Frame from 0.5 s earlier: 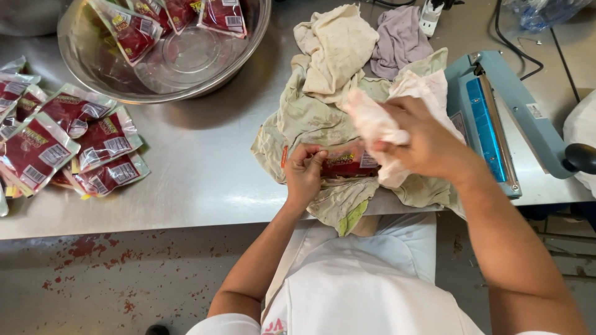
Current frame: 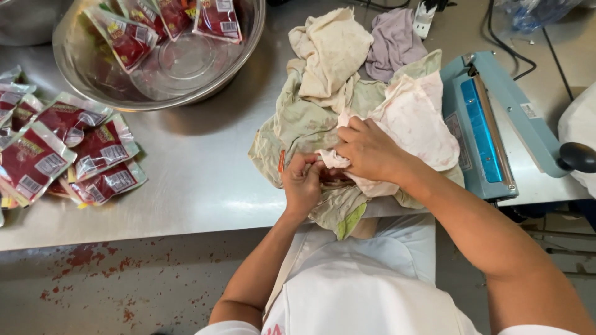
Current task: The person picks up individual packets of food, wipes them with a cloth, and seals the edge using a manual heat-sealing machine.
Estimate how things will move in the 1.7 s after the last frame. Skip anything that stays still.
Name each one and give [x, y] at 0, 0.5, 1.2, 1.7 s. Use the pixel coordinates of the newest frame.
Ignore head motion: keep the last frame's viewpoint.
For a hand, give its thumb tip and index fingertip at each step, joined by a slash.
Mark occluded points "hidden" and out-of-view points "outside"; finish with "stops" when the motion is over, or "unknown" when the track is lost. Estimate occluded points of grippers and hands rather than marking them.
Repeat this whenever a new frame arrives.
red food packet: [335, 174] [333, 160] [318, 183] [344, 172]
left hand: [320, 160]/[319, 161] [292, 152]/[293, 152] [307, 162]/[308, 170] [319, 159]/[319, 159]
right hand: [332, 170]/[351, 158] [400, 154]/[425, 148] [321, 175]/[308, 158] [362, 171]/[368, 160]

